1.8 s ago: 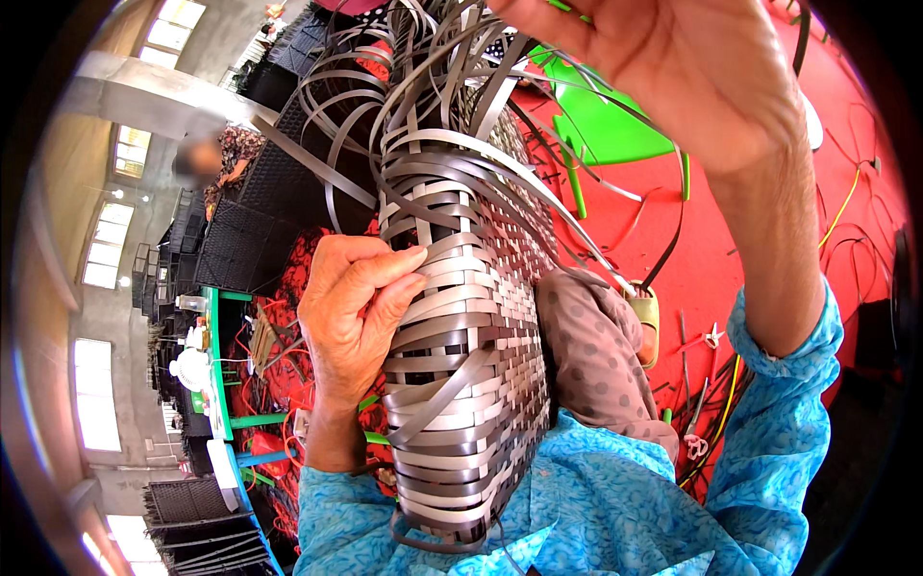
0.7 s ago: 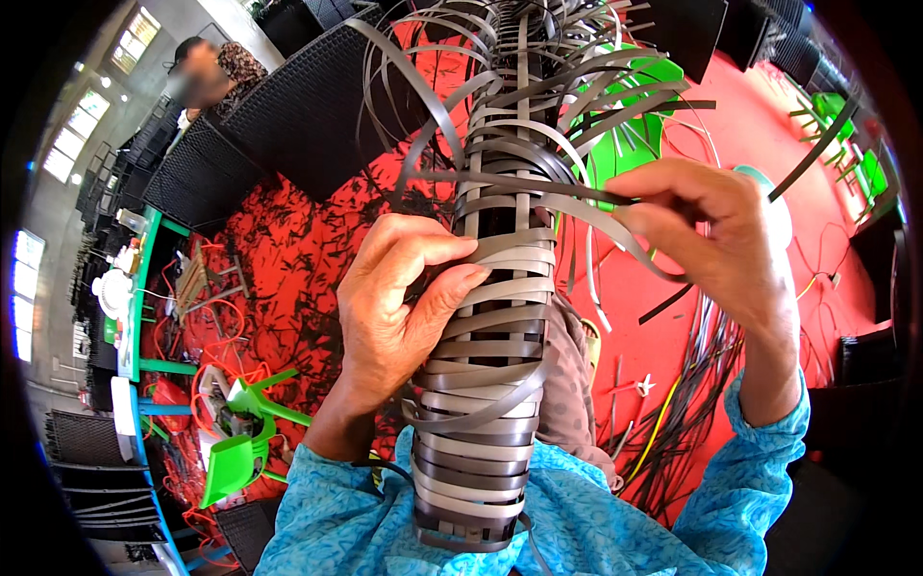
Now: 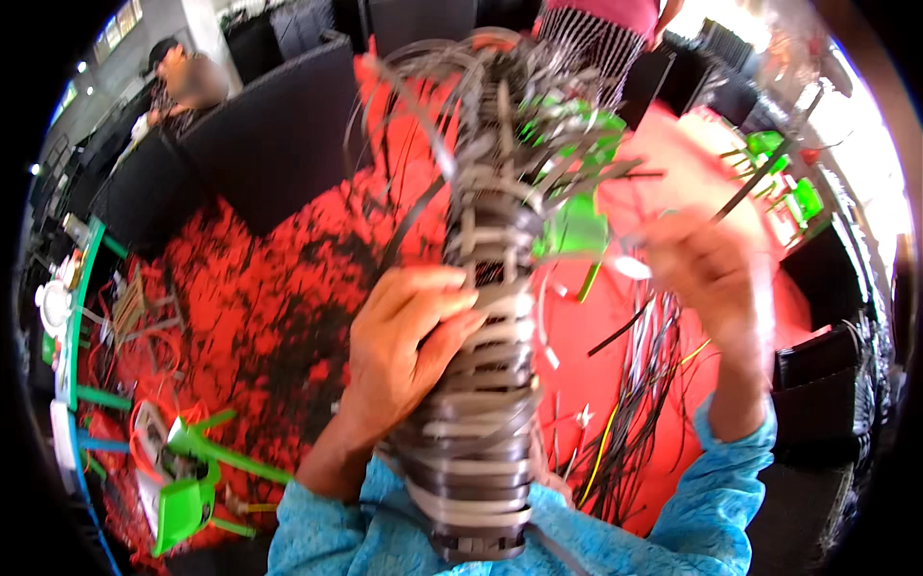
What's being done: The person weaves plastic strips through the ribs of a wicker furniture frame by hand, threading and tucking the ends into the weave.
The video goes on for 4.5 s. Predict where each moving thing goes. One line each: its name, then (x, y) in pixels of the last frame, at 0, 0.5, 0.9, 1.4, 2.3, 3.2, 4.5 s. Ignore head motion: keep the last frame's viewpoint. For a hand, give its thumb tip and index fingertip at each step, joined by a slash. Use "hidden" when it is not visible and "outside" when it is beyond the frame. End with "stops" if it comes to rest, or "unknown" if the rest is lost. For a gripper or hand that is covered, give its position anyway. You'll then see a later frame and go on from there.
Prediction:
woven wicker furniture frame: (487, 295) (489, 318) (483, 315) (472, 316) (460, 327) (473, 326) (455, 336)
dark brown plastic strip: (598, 245) (542, 269) (536, 271) (517, 271) (473, 264) (498, 293) (465, 301)
left hand: (459, 315)/(462, 299) (472, 323)/(464, 303) (479, 326)/(470, 306) (454, 286)/(450, 268) (442, 272)/(450, 270) (490, 330)/(512, 303) (447, 303)/(456, 308)
right hand: (665, 265)/(654, 247) (585, 286)/(577, 270) (573, 271)/(579, 283) (552, 266)/(549, 278) (499, 268)/(494, 253) (506, 281)/(500, 269) (488, 295)/(467, 271)

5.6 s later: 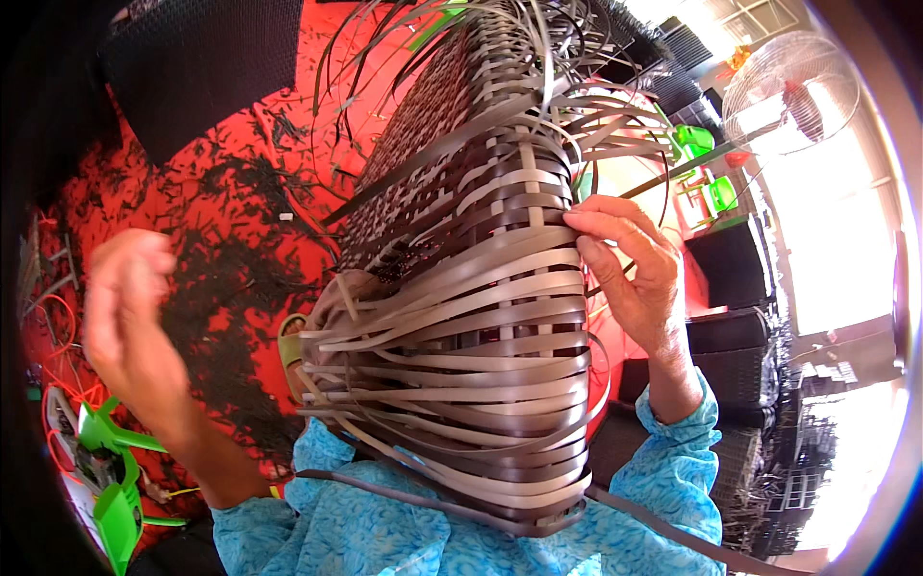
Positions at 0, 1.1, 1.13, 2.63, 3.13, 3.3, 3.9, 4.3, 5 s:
woven wicker furniture frame: (483, 259) (486, 249) (486, 247) (564, 275) (585, 275) (585, 275) (571, 270) (565, 263) (554, 266)
dark brown plastic strip: (505, 220) (505, 205) (504, 204) hidden (502, 198) stops
gray plastic strip: hidden (497, 225) (497, 225) (577, 144) (657, 173) (647, 157) (648, 178) (641, 189) (570, 229)
left hand: (152, 260)/(157, 243) (467, 206)/(492, 180) (466, 205)/(492, 180) (612, 26)/(642, 46) (608, 86)/(796, 178) (511, 223)/(501, 163) (468, 278)/(490, 230) (468, 278)/(484, 232) (478, 279)/(489, 233)
right hand: (583, 242)/(575, 218) (518, 269)/(528, 223) (513, 271)/(524, 225) (571, 187)/(534, 170) (757, 101)/(736, 95) (772, 101)/(755, 86) (770, 96)/(749, 82) (718, 108)/(687, 115) (604, 255)/(595, 265)

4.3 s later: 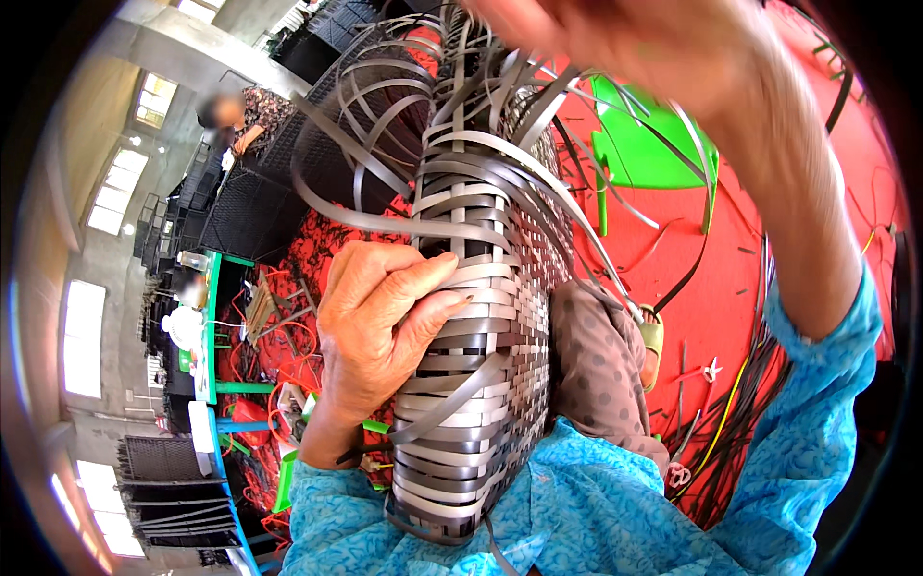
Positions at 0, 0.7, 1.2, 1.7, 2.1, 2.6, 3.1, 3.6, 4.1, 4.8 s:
woven wicker furniture frame: (479, 281) (461, 287) (444, 292) (448, 287) (450, 290) (452, 297) (461, 293) (477, 286) (481, 281) (495, 284)
gray plastic strip: (368, 220) (585, 220) (537, 241) (511, 238) (508, 239) (457, 230) (405, 195) (380, 225) (464, 225) (465, 251)
left hand: (460, 301)/(448, 261) (468, 300)/(450, 262) (453, 284)/(445, 260) (438, 260)/(445, 230) (442, 255)/(454, 235) (424, 235)/(418, 220) (460, 275)/(450, 258) (474, 289)/(466, 267) (475, 291)/(477, 265) (473, 274)/(500, 260)
right hand: outside/(489, 22) (643, 241)/(649, 255) (565, 239)/(589, 264) (530, 235)/(546, 261) (538, 233)/(544, 246) (478, 202)/(469, 182) (403, 217)/(425, 206) (375, 233)/(399, 220) (468, 217)/(468, 218) (466, 236)/(463, 220)

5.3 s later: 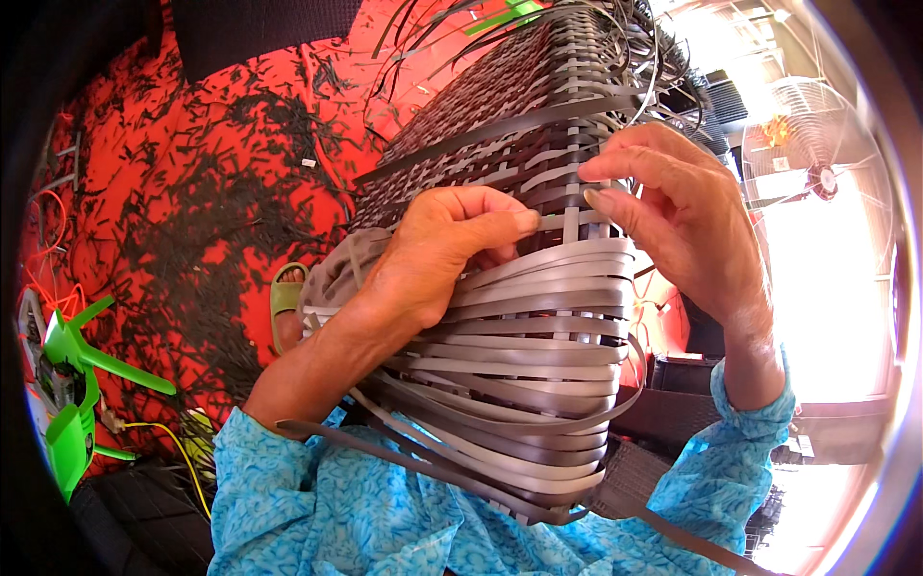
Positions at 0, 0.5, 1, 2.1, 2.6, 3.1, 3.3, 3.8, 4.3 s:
woven wicker furniture frame: (519, 245) (503, 248) (507, 258) (509, 264) (506, 266) (487, 257) (489, 249) (495, 239) (517, 235)
gray plastic strip: (560, 220) (541, 216) (484, 183) (529, 243) (516, 241) (505, 239) (484, 218) (441, 234) (438, 226)
left hand: (529, 213)/(527, 224) (528, 245)/(528, 232) (527, 279)/(522, 267) (530, 275)/(516, 246) (510, 260)/(507, 242) (480, 231)/(484, 240) (422, 205)/(425, 217) (355, 202)/(355, 214) (346, 197)/(348, 210)
right hand: (602, 199)/(595, 173) (543, 200)/(551, 184) (490, 185)/(484, 175) (545, 235)/(532, 217) (543, 239)/(522, 224) (522, 300)/(509, 236) (532, 409)/(540, 321) (651, 296)/(645, 257) (629, 237)/(635, 216)

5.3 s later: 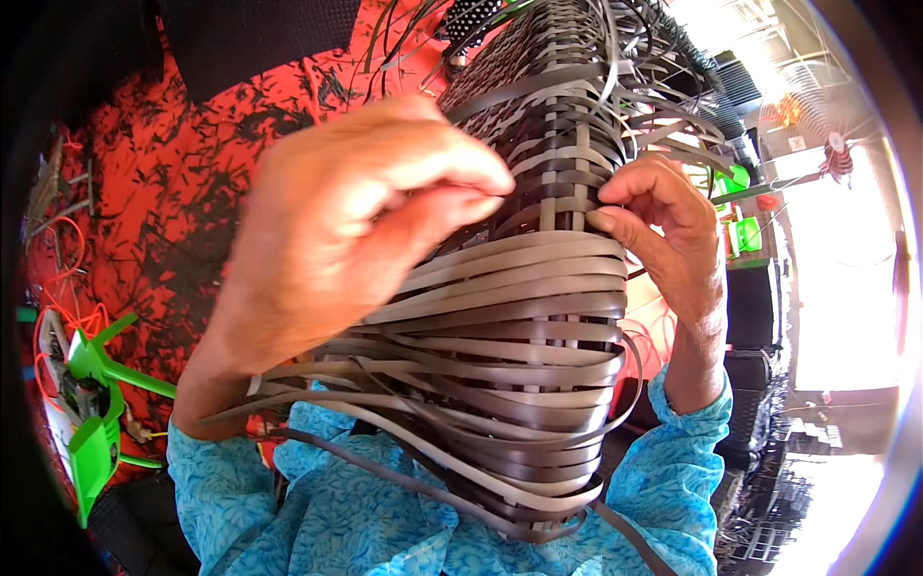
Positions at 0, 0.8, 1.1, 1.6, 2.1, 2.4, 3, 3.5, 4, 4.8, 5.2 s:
woven wicker furniture frame: (526, 259) (562, 246) (562, 240) (555, 243) (530, 246) (535, 243) (541, 229) (536, 231) (534, 228) (549, 239) (560, 250)
left hand: (456, 198)/(477, 181) (556, 215)/(574, 170) (543, 208)/(573, 164) (557, 190)/(585, 171) (521, 168)/(553, 142) (531, 169)/(553, 135) (557, 210)/(565, 133) (552, 200)/(543, 117) (551, 222)/(547, 130) (560, 195)/(575, 151) (537, 239)/(550, 213)
right hand: (591, 215)/(604, 198) (592, 278)/(595, 241) (579, 274)/(596, 236) (584, 254)/(592, 215) (561, 204)/(573, 177) (541, 212)/(577, 180) (544, 199)/(579, 163) (560, 205)/(582, 159) (568, 197)/(576, 152) (572, 217)/(610, 183) (574, 258)/(593, 238)

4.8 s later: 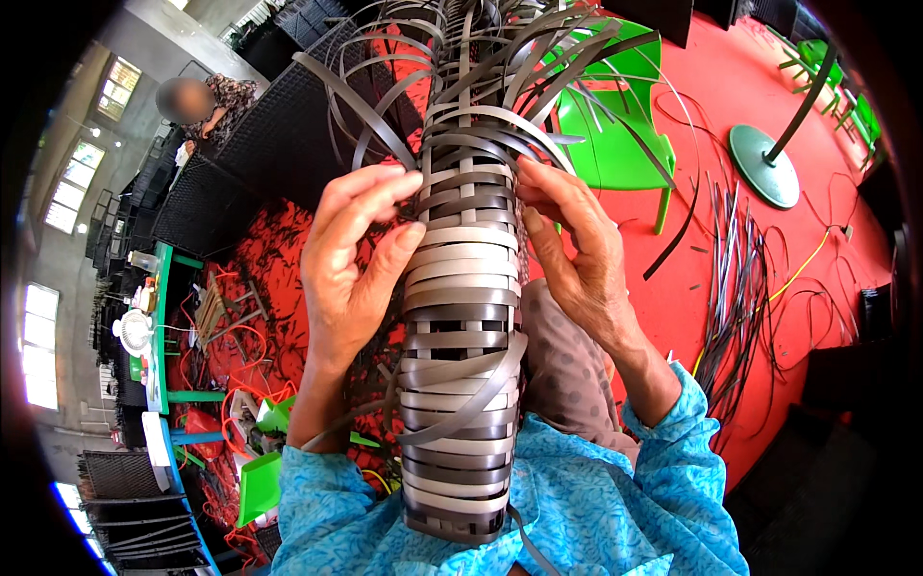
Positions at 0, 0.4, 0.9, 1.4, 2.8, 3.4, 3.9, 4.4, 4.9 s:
woven wicker furniture frame: (464, 259) (464, 268) (465, 270) (461, 288) (486, 280) (468, 279) (463, 282) stops
gray plastic strip: (464, 235) (466, 233) (461, 235) (425, 231) (564, 152) (452, 213) (510, 216) (563, 220) (472, 239)
left hand: (425, 228)/(421, 186) (430, 269)/(423, 248) (436, 306)/(434, 274) (429, 308)/(422, 274) (481, 339)/(452, 255) (462, 332)/(442, 267) (460, 341)/(445, 285) (472, 342)/(450, 291) (482, 342)/(469, 289)
right hand: (531, 216)/(523, 168) (511, 263)/(503, 239) (515, 236)/(499, 205) (466, 217)/(473, 201) unknown

